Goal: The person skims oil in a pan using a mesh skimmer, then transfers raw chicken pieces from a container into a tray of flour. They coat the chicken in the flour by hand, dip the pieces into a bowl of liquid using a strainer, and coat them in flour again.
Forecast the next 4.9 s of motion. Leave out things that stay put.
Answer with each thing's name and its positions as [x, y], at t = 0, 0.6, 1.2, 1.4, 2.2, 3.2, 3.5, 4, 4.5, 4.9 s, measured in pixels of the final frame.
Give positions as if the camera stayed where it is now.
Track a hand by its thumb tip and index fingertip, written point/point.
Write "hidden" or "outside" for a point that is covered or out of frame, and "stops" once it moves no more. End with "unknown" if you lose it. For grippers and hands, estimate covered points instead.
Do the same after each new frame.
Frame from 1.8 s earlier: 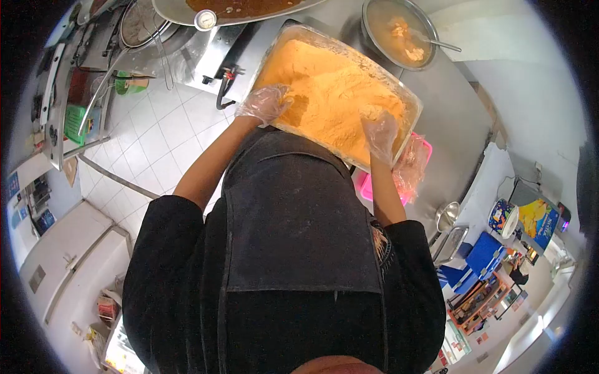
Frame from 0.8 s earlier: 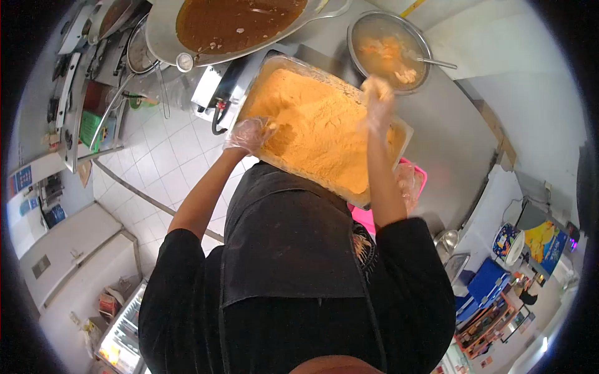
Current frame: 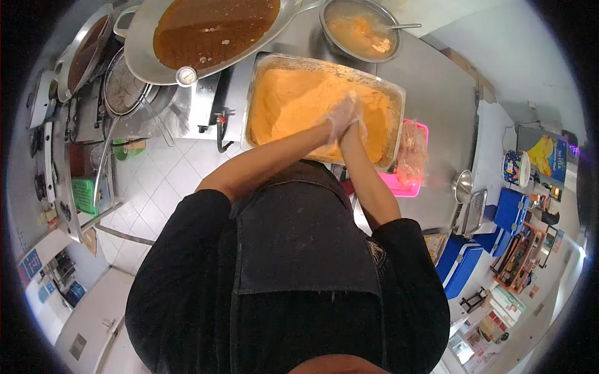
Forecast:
left hand: [352, 97]/[354, 106] [340, 94]/[351, 106] [346, 91]/[347, 98] [344, 92]/[348, 104] [347, 90]/[355, 107] [341, 95]/[353, 106] [341, 95]/[350, 106] [328, 100]/[336, 106] [330, 90]/[343, 94] [318, 89]/[338, 96]
right hand: [343, 94]/[330, 95] [341, 94]/[328, 98] [343, 90]/[328, 95] [345, 94]/[329, 97] [344, 94]/[329, 96] [339, 96]/[324, 101] [347, 95]/[331, 97] [324, 104]/[326, 91] [325, 105]/[328, 91] [315, 108]/[320, 94]

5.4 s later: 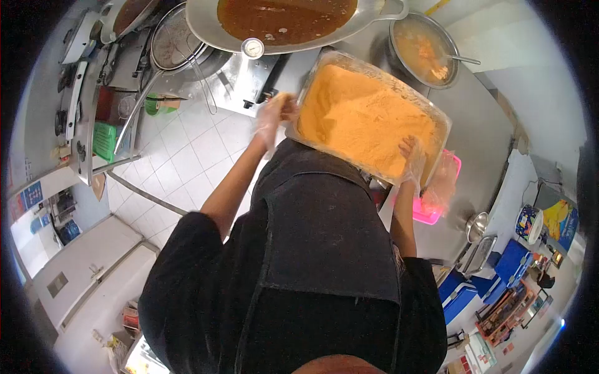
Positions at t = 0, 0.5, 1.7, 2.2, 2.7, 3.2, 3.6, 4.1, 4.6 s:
metal strainer ladle: [453, 57] [453, 57] hidden hidden hidden [450, 57] [432, 67] [444, 59] [424, 62]
batch of chicken pieces: hidden hidden hidden hidden hidden [432, 58] [430, 62] [436, 60] [419, 54]
left hand: [286, 95]/[295, 99] [246, 106]/[245, 106] [238, 105]/[245, 107] [254, 107]/[256, 110] [281, 102]/[276, 101] [270, 160]/[265, 156] [261, 197]/[260, 195] [269, 188]/[268, 185] [270, 210]/[270, 209]
right hand: [419, 139]/[409, 135] [420, 144]/[408, 136] [415, 152]/[403, 145] [430, 138]/[418, 132] [447, 129]/[438, 122] [460, 58]/[461, 55] [455, 73]/[456, 74] [472, 68]/[472, 68] [439, 79]/[439, 82]

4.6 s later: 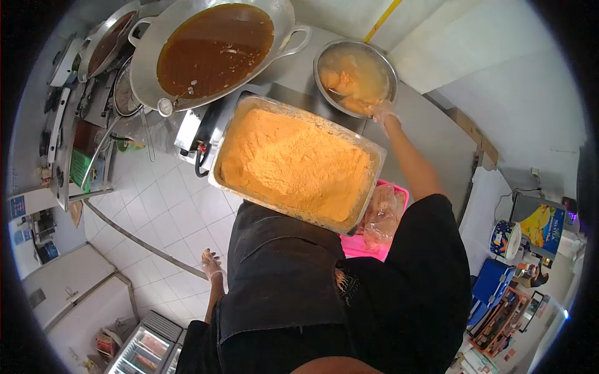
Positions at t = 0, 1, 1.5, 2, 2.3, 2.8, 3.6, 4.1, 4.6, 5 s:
metal strainer ladle: [354, 92] [371, 66] [369, 75] [364, 88] [373, 63] [354, 92] [356, 95] [316, 151] [313, 139] [370, 69]
batch of chicken pieces: [346, 84] [369, 60] [367, 71] [363, 85] [374, 59] [356, 89] [357, 91] [308, 154] [290, 165] [290, 165]
left hand: [207, 250]/[209, 249] [192, 223]/[195, 219] [188, 200]/[192, 189] [199, 182]/[207, 173] [209, 175]/[215, 166] [225, 169]/[232, 163] [238, 170]/[241, 164] stops
right hand: [369, 108]/[371, 110] [393, 111]/[393, 114] [386, 121]/[389, 122] [384, 131]/[388, 133] [392, 122]/[393, 126] [368, 137]/[369, 141] [370, 149]/[372, 153] [343, 207]/[347, 206] [347, 195]/[349, 198] [402, 106]/[406, 111]

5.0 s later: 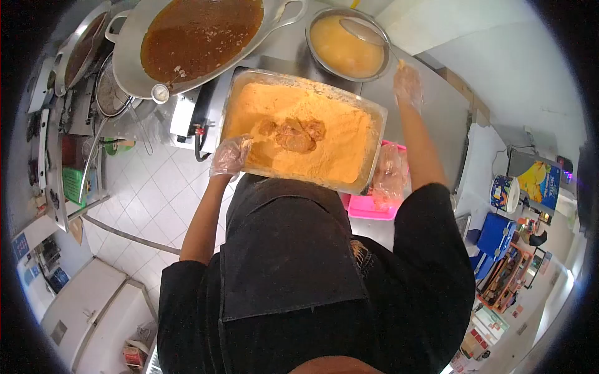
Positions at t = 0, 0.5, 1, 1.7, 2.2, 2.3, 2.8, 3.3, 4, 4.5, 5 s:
metal strainer ladle: [365, 34] [370, 47] [347, 54] [335, 39] [344, 36] [347, 38] [352, 44] [357, 42] [360, 50] [372, 32] [377, 28]
batch of chicken pieces: hidden [361, 61] [333, 53] [331, 33] [340, 32] [344, 33] [351, 40] [357, 37] [358, 45] [372, 26] [377, 23]
right hand: [400, 68]/[403, 72] [404, 69]/[404, 69] [368, 76]/[369, 81] [350, 67]/[348, 71] [355, 67]/[352, 71] [357, 69]/[354, 74] [359, 82]/[357, 85] [361, 90]/[357, 90] [362, 88]/[358, 89] [372, 78]/[367, 79] [375, 79]/[369, 80]

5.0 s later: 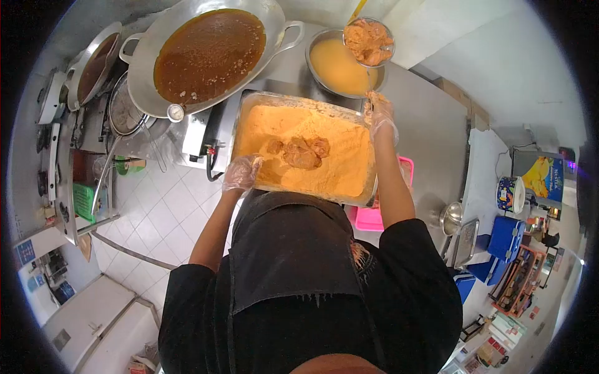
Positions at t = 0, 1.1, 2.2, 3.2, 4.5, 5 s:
metal strainer ladle: [369, 46] [307, 138] [347, 73] [366, 54] [340, 65] [363, 97]
batch of chicken pieces: [368, 41] hidden [313, 139] stops
right hand: [371, 94]/[366, 95] [348, 179]/[349, 174] [361, 97]/[364, 102] [383, 80]/[385, 81] [358, 92]/[353, 96] [392, 118]/[390, 114]

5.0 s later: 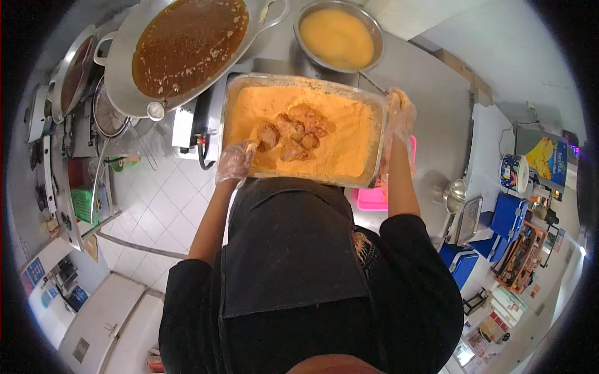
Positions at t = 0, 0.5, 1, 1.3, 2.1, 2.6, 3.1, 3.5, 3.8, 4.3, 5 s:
batch of chicken pieces: [286, 139] [286, 139] [291, 137] [290, 129] hidden hidden hidden hidden [301, 143] [303, 144] hidden
left hand: [253, 145]/[247, 147] [260, 129]/[247, 139] [273, 132]/[265, 143] [273, 139]/[270, 144] [261, 146]/[247, 141] [293, 156]/[286, 151] [272, 115]/[260, 117] [297, 108]/[288, 113] [269, 107]/[251, 107] [292, 106]/[283, 114] [278, 132]/[278, 115]
right hand: [393, 96]/[391, 91] [331, 141]/[338, 131] [319, 140]/[320, 146] [326, 139]/[317, 141] [329, 148]/[340, 143] [305, 156]/[312, 151] [327, 112]/[336, 112] [310, 113]/[318, 114] [332, 115]/[337, 111] [326, 117]/[330, 107] [313, 131]/[319, 120]

